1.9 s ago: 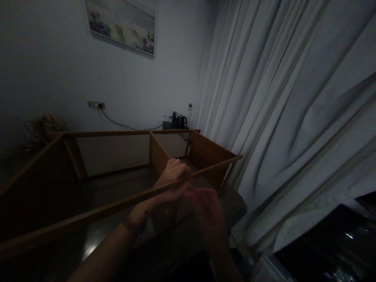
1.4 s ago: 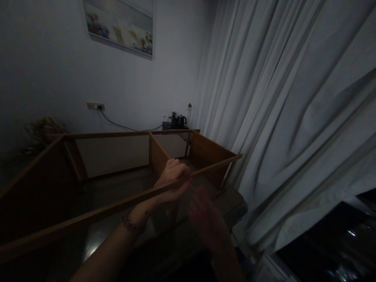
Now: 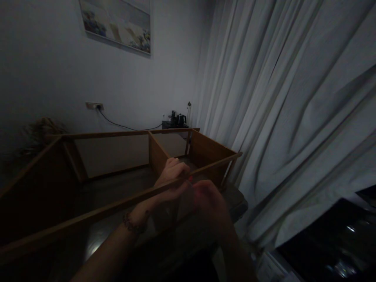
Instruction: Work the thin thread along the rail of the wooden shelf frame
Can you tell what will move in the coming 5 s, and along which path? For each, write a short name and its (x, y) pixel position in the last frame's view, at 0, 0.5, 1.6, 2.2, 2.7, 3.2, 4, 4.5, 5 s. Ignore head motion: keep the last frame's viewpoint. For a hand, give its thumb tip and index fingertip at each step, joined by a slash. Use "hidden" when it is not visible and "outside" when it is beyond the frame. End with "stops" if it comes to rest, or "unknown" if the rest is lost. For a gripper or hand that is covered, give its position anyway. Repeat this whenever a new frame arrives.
right hand: (196, 192)/(194, 191) (198, 197)/(195, 191) (197, 194)/(195, 191) (196, 198)/(199, 178) (197, 201)/(193, 193) (204, 184)/(202, 177) (198, 191)/(193, 179) (196, 200)/(192, 192) (205, 185)/(205, 173)

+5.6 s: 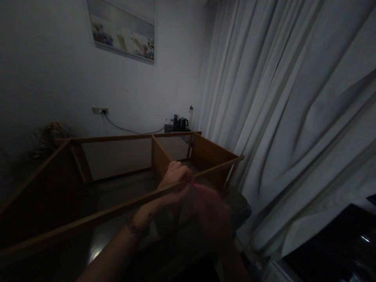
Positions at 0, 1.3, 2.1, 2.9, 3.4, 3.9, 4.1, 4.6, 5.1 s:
right hand: (200, 199)/(194, 189) (202, 196)/(203, 184) (202, 191)/(199, 183) (203, 192)/(195, 183) (200, 193)/(200, 202) (200, 193)/(197, 201) (199, 193)/(197, 200) (203, 192)/(196, 203) (194, 193)/(196, 210)

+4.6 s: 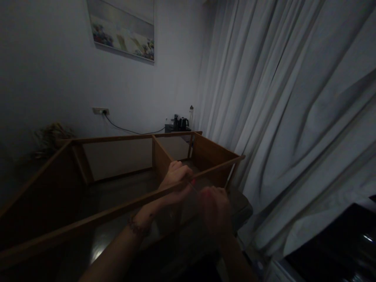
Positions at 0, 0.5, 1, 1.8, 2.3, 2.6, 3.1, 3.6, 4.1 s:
right hand: (204, 191)/(197, 203) (195, 193)/(197, 209) (201, 192)/(198, 218) (196, 199)/(186, 195) (198, 201)/(196, 191) (200, 200)/(194, 189) (202, 195)/(195, 187) (200, 193)/(200, 183) (196, 199)/(190, 197)

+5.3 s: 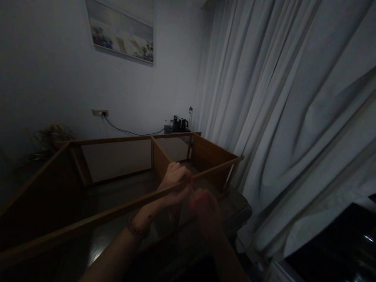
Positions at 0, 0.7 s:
right hand: (205, 193)/(192, 204) (195, 203)/(183, 201)

